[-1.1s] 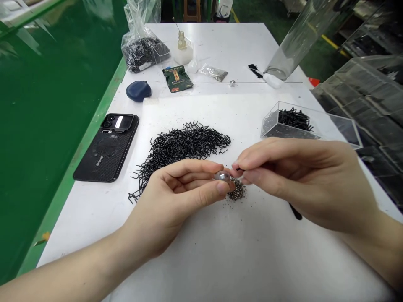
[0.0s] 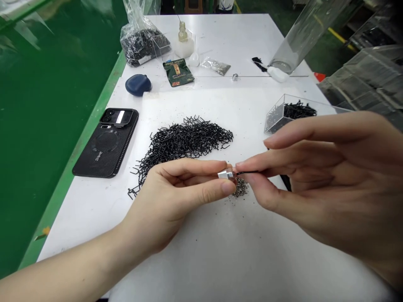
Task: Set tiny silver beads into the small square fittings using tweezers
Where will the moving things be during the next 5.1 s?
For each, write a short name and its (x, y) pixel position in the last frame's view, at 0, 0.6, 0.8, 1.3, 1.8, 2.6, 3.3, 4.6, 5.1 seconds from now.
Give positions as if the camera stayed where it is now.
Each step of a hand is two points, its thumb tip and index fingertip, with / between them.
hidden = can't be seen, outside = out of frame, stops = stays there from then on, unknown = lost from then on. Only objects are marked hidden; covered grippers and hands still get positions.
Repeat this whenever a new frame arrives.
small square silver fitting: (225, 174) (228, 175) (228, 176) (227, 176) (227, 176) (232, 187) (228, 183) (238, 228) (238, 228)
small black forked clip: (244, 173) (242, 175) (243, 176) (243, 175) (242, 175) (248, 186) (245, 181) (261, 152) (258, 154)
left hand: (258, 192)/(230, 168) (255, 195)/(229, 169) (253, 198)/(229, 171) (255, 196)/(229, 171) (254, 199)/(227, 172) (266, 208)/(233, 184) (257, 207)/(232, 180) (252, 250)/(265, 198) (223, 209)/(284, 160)
right hand: (236, 179)/(264, 149) (240, 179)/(274, 167) (239, 175)/(265, 161) (239, 182)/(271, 155) (238, 182)/(269, 156) (243, 180)/(267, 186) (239, 182)/(263, 182) (253, 159)/(284, 128) (247, 163)/(285, 139)

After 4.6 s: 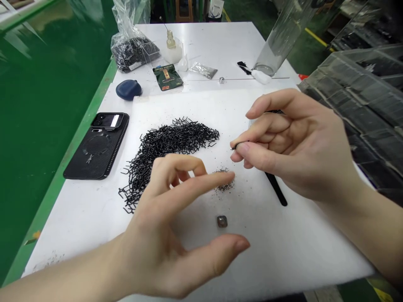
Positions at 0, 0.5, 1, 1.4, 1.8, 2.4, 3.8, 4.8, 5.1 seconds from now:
small square silver fitting: (222, 221) (222, 221) (222, 221) (222, 221) (222, 221) (222, 221) (222, 214) stops
black tweezers: (274, 183) (274, 183) (274, 183) (274, 183) (274, 183) (274, 183) (303, 148) (285, 156) (286, 154)
small black forked clip: (236, 147) (233, 149) (236, 144) (237, 139) (234, 144) (257, 106) hidden hidden hidden
left hand: (233, 237)/(240, 187) (206, 202)/(248, 151) (201, 188)/(248, 145) (210, 201)/(237, 140) (204, 204)/(249, 145) (193, 179)/(204, 130) (216, 210)/(217, 218) (219, 211)/(218, 218) (218, 209)/(216, 214)
right hand: (231, 154)/(250, 124) (226, 158)/(251, 134) (229, 152)/(259, 128) (232, 146)/(268, 115) (229, 150)/(259, 120) (261, 108)/(277, 101) (248, 172)/(249, 175) (239, 182)/(239, 181) (239, 180)/(239, 179)

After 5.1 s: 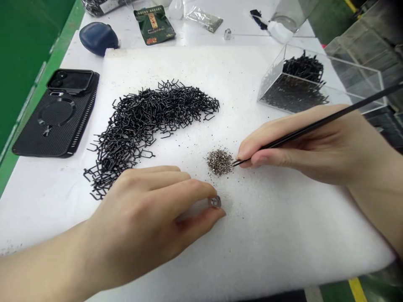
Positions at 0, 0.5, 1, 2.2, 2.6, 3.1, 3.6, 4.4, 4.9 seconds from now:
black tweezers: (318, 125) (294, 155) (294, 160) (297, 149) (294, 151) (295, 151) (311, 133) (314, 128) (314, 124)
left hand: (210, 197)/(207, 203) (212, 189)/(206, 199) (209, 191)/(206, 198) (209, 190)/(204, 202) (209, 190)/(205, 203) (208, 191)/(203, 204) (209, 194)/(205, 203) stops
right hand: (239, 163)/(240, 162) (230, 201)/(229, 206) (228, 202)/(227, 203) (228, 196)/(231, 200) (229, 197)/(231, 202) (228, 195)/(230, 199) (238, 165)/(244, 173) (239, 165)/(239, 167) (238, 163)/(236, 161)

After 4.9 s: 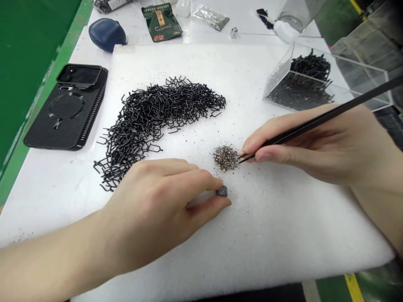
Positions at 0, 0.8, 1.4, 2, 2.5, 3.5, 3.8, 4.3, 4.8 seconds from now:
black tweezers: (321, 120) (319, 127) (318, 128) (312, 132) (294, 160) (296, 160) (290, 161) (292, 163) (341, 167)
left hand: (217, 187)/(213, 194) (219, 190)/(213, 195) (216, 187)/(214, 194) (217, 187)/(214, 194) (215, 187)/(207, 204) (211, 197)/(209, 219) (212, 192)/(211, 203) (215, 190)/(203, 207) (216, 187)/(211, 194)
right hand: (244, 158)/(242, 156) (243, 159)/(243, 158) (242, 164)/(242, 159) (245, 160)/(249, 163) (236, 189)/(235, 197) (235, 193)/(237, 203) (237, 186)/(242, 192) (236, 190)/(242, 203) (267, 145)/(262, 146)

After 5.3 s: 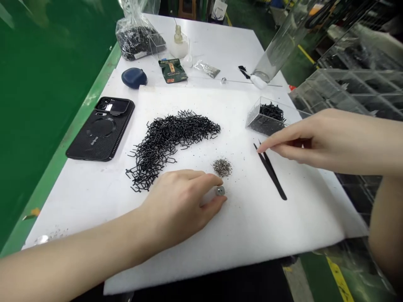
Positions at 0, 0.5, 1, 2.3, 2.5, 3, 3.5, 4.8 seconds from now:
small square silver fitting: (220, 191) (221, 193) (215, 174) (212, 150) (213, 152) stops
small black forked clip: hidden (211, 135) (229, 140) (227, 150) (226, 150) stops
left hand: (212, 191)/(219, 189) (212, 194)/(219, 193) (216, 182)/(224, 175) (224, 158)/(216, 142) (230, 166)/(216, 142) (229, 169)/(215, 142) (231, 170)/(211, 150) (230, 167)/(214, 147)
right hand: (268, 151)/(252, 160) (216, 136)/(215, 142) (226, 146)/(231, 141) (222, 151)/(225, 142) (224, 148)/(230, 146) (226, 151)/(238, 143) (227, 152)/(238, 151) (227, 153)/(245, 146)

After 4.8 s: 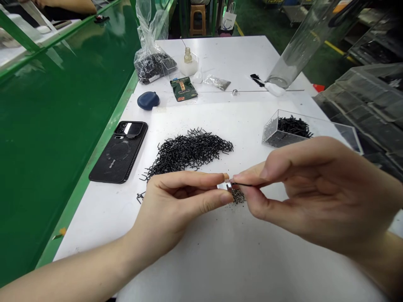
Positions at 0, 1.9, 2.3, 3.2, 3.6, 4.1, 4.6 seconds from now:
small square silver fitting: (225, 186) (242, 237) (239, 232) (242, 234) (242, 233) (240, 230) (238, 228)
black tweezers: hidden hidden (370, 153) (295, 205) (297, 201) (314, 187) (325, 187)
small black forked clip: (242, 185) (287, 191) (287, 191) hidden hidden hidden hidden
left hand: (246, 204)/(225, 181) (234, 226)/(245, 243) (223, 228)/(232, 227) (229, 227)/(236, 231) (228, 225)/(235, 228) (227, 227)/(239, 229) (227, 219)/(233, 229)

